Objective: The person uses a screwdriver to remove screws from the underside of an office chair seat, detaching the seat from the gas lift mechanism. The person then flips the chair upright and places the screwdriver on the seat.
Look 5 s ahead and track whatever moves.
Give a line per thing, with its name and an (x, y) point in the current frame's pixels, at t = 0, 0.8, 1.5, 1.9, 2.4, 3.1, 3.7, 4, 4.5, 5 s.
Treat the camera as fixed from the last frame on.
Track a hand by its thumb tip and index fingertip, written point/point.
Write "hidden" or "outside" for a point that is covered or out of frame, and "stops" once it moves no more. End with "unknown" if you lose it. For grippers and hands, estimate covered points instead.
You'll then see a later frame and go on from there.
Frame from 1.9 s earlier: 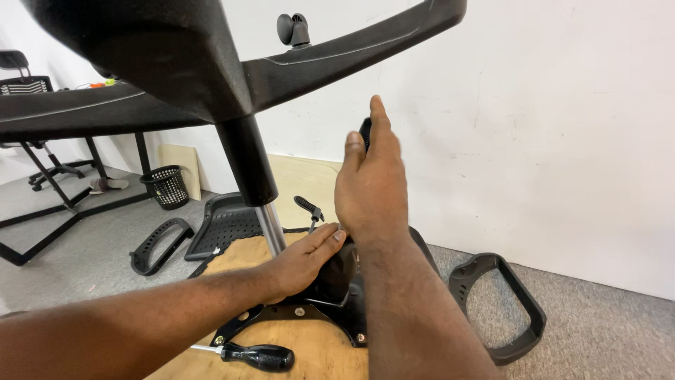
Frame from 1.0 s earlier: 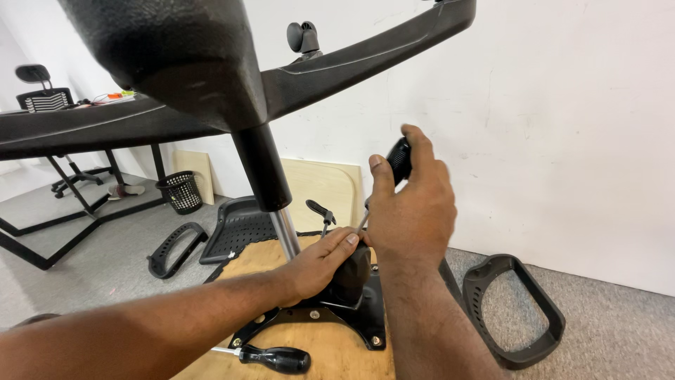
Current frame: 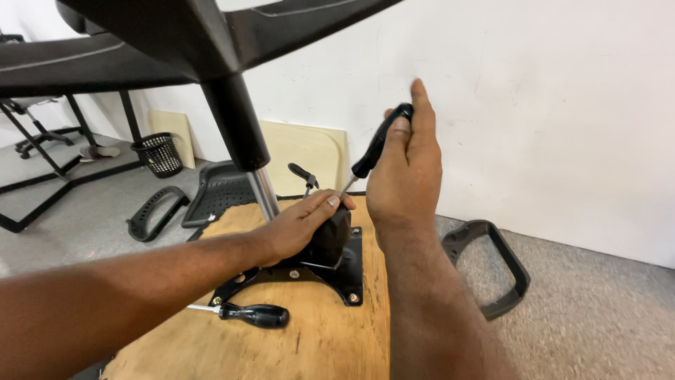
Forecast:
right hand: (403, 113)/(414, 77) (400, 109)/(420, 76) (402, 113)/(420, 84) (395, 97)/(420, 63) (381, 105)/(416, 59) (394, 122)/(438, 106) (378, 99)/(410, 60) (389, 123)/(411, 109) (382, 104)/(414, 71) (386, 101)/(411, 58)

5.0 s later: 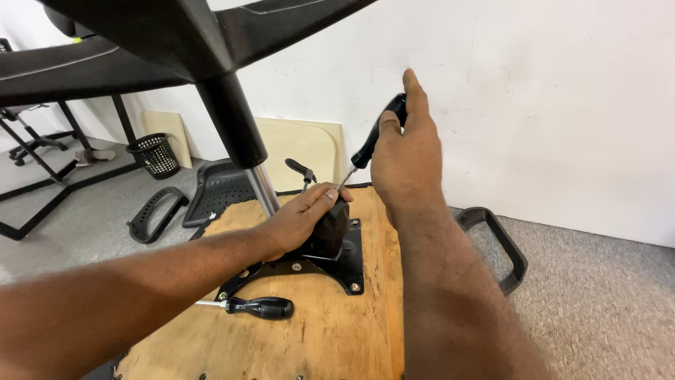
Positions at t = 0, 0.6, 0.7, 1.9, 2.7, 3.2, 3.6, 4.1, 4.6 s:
black-handled Phillips screwdriver: (370, 146) (387, 134) (380, 134) (390, 131) (389, 137) (389, 128) (385, 125) (374, 141) (375, 148)
right hand: (383, 96)/(406, 51) (387, 113)/(415, 101) (391, 89)/(423, 60) (383, 107)/(427, 80) (381, 104)/(426, 68) (389, 96)/(425, 70) (385, 80)/(434, 44) (387, 101)/(398, 83) (391, 112)/(412, 107)

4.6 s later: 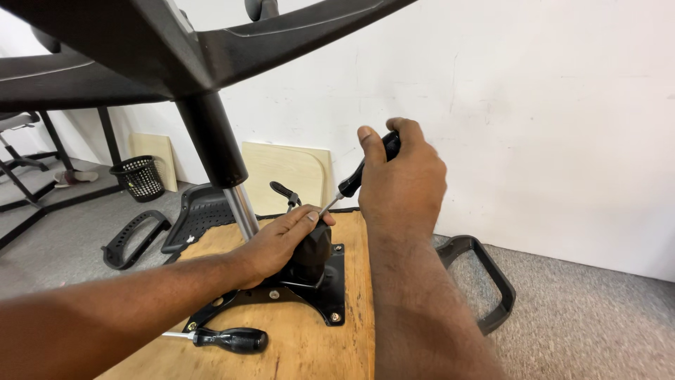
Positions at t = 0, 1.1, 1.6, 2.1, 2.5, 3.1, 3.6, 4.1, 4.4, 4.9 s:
black-handled Phillips screwdriver: (356, 177) (355, 172) (352, 179) (349, 172) (350, 169) (343, 169) (350, 174) (351, 175) (339, 167) (347, 173)
right hand: (371, 144)/(393, 139) (364, 143)/(378, 141) (366, 147)/(392, 139) (362, 120)/(399, 86) (373, 122)/(392, 108) (371, 138)/(385, 130) (374, 129)/(382, 115) (366, 133)/(391, 127) (360, 121)/(374, 102) (369, 134)/(385, 131)

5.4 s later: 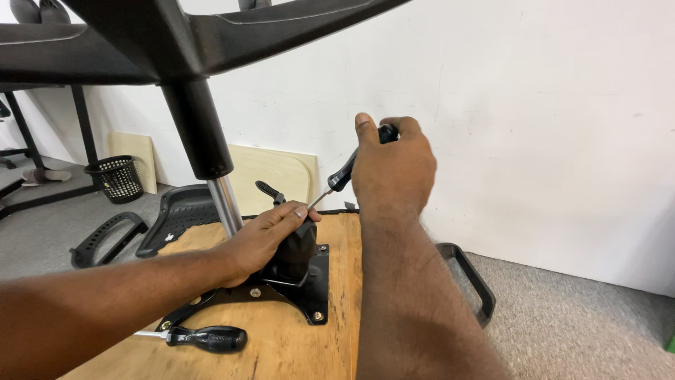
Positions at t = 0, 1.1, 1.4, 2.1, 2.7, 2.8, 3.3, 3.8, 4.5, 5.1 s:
black-handled Phillips screwdriver: (347, 171) (342, 164) (337, 168) (384, 194) (319, 243) (305, 255) (271, 292) (317, 367) (440, 376) outside
black-handled flathead screwdriver: (195, 337) (195, 337) (195, 337) (195, 337) (170, 360) (161, 363) outside (308, 364) outside outside
black office chair seat with wheeled base: (255, 289) (254, 289) (255, 289) (255, 293) (255, 305) (255, 305) (255, 305) (255, 305) (265, 318) (239, 276)
left hand: (303, 210)/(318, 226) (300, 206)/(316, 223) (300, 208)/(317, 225) (309, 250)/(285, 202) outside/(230, 357) outside/(201, 371) outside outside (301, 297)/(254, 267) (239, 218)/(239, 227)
right hand: (367, 137)/(382, 145) (356, 135)/(375, 127) (346, 123)/(370, 110) (362, 183)/(365, 195) (296, 251)/(303, 260) (284, 256)/(298, 265) (226, 281)/(238, 310) (305, 306)/(303, 312) (417, 351)/outside (366, 322)/(361, 351)

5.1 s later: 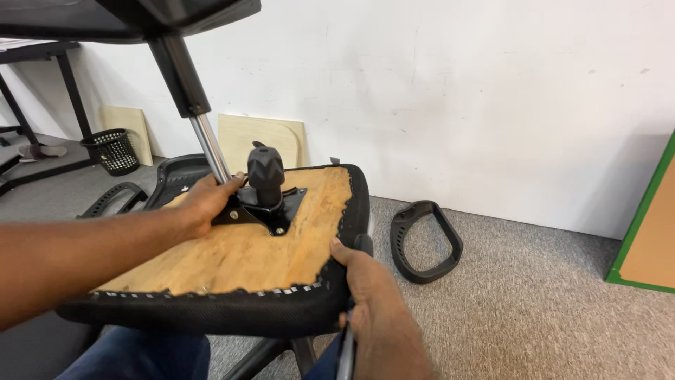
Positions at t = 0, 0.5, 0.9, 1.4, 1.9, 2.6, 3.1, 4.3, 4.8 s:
black-handled Phillips screwdriver: (354, 296) (210, 199) (208, 246) (225, 231) (196, 255) (251, 263) (244, 296) (215, 267) (221, 294)
black-handled flathead screwdriver: (356, 301) (222, 183) (214, 241) (231, 227) (215, 261) (262, 258) (259, 285) (243, 277) (234, 245)
black office chair seat with wheeled base: (241, 227) (156, 195) (211, 216) (252, 211) (236, 207) (221, 238) (239, 242) (236, 232) (232, 251)
left hand: (239, 177)/(240, 186) (151, 169)/(189, 155) (208, 306)/(226, 263) (245, 261)/(239, 245) (151, 237)/(177, 267) (264, 309)/(265, 282) (251, 282)/(245, 262) (189, 286)/(189, 276) (193, 228)/(221, 244)
right hand: (338, 247)/(337, 274) (188, 125)/(199, 157) (183, 246)/(233, 228) (199, 232)/(240, 217) (214, 237)/(253, 222) (243, 260)/(277, 246) (248, 304)/(277, 276) (222, 290)/(234, 290) (201, 265)/(244, 217)

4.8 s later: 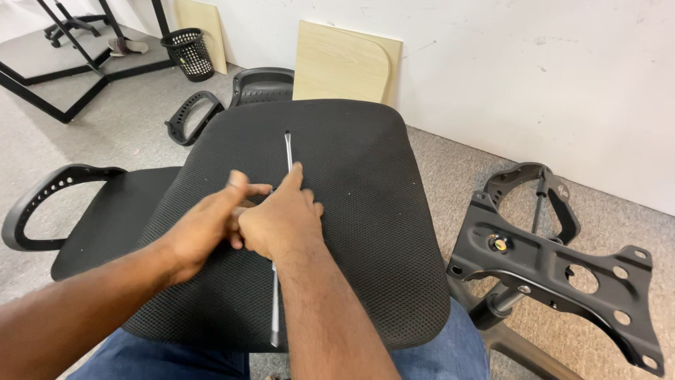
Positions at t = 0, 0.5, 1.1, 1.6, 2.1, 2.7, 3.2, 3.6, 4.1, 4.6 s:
black-handled Phillips screwdriver: (275, 264) (266, 232) (280, 237) (261, 223) (259, 207) (262, 186) (246, 173) (240, 177) (266, 213) (237, 200)
black-handled flathead screwdriver: (292, 206) (296, 229) (302, 219) (314, 198) (326, 215) (328, 209) (316, 194) (300, 182) (292, 208) (286, 214)
left hand: (242, 178)/(273, 196) (283, 192)/(288, 194) (301, 196)/(302, 196) (245, 155)/(264, 181) (242, 233)/(241, 199) (258, 197)/(257, 189) (240, 185)/(234, 181) (236, 187)/(230, 180) (253, 241)/(256, 202) (228, 205)/(228, 200)
right hand: (251, 226)/(304, 165) (285, 209)/(297, 185) (291, 213)/(324, 192) (308, 197)/(316, 186) (314, 227)/(335, 200) (321, 220)/(339, 190) (308, 206)/(327, 178) (292, 194)/(309, 167) (280, 220)/(307, 178) (280, 220)/(292, 213)

